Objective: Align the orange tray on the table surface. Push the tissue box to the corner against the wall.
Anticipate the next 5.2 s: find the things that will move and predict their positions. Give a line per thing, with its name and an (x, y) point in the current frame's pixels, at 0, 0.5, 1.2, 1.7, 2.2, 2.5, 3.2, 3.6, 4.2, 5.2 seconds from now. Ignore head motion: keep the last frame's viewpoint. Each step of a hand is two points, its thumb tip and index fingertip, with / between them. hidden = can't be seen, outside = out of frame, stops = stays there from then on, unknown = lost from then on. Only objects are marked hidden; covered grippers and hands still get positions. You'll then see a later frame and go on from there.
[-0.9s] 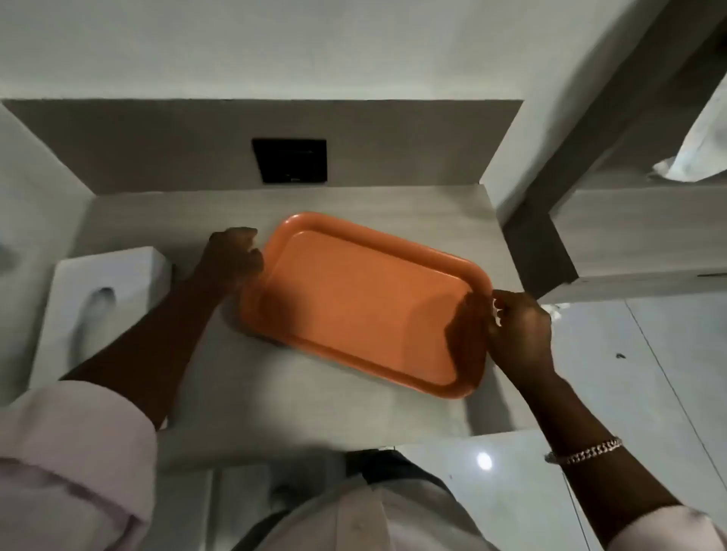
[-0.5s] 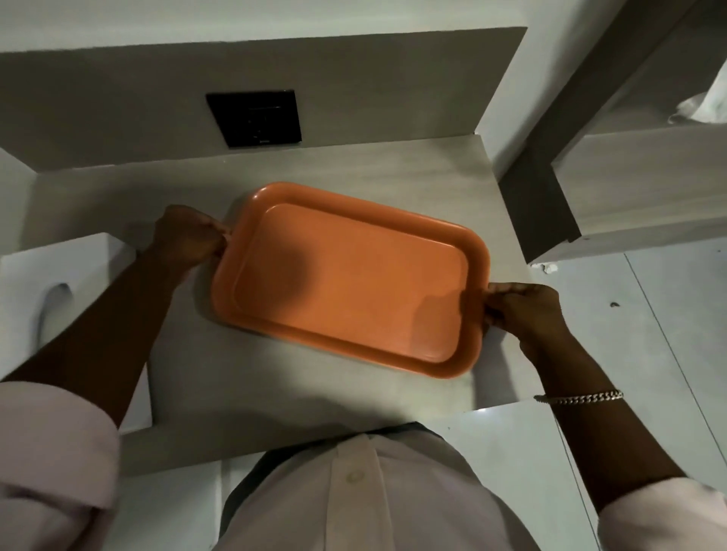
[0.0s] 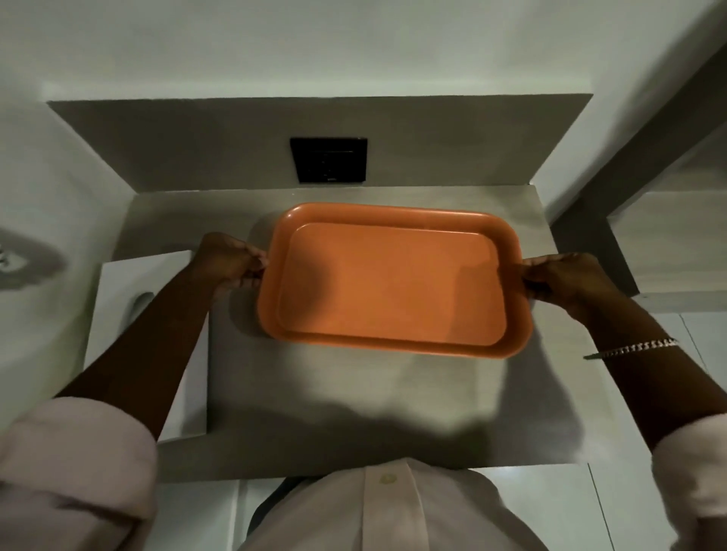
orange plastic tray: (393, 282) (382, 270) (381, 271) (379, 247) stops
white tissue box: (142, 335) (142, 335) (142, 335) (142, 335) (142, 335) (142, 335) (142, 335) (136, 345) (120, 299) (109, 294)
left hand: (264, 263)/(266, 261) (261, 262)/(263, 264) (364, 384)/(348, 331) (367, 356)/(345, 303) (356, 340)/(340, 294) (301, 358)/(271, 310) (201, 384)/(100, 367) (197, 375)/(100, 358) (171, 334)/(88, 306) (178, 381)/(123, 337)
right hand: (522, 270)/(520, 270) (492, 253)/(496, 251) (389, 372)/(400, 324) (382, 349)/(399, 300) (382, 339)/(396, 290) (334, 375)/(330, 318) (251, 419)/(235, 364) (246, 420)/(226, 365) (249, 418)/(226, 363) (186, 355)/(131, 300)

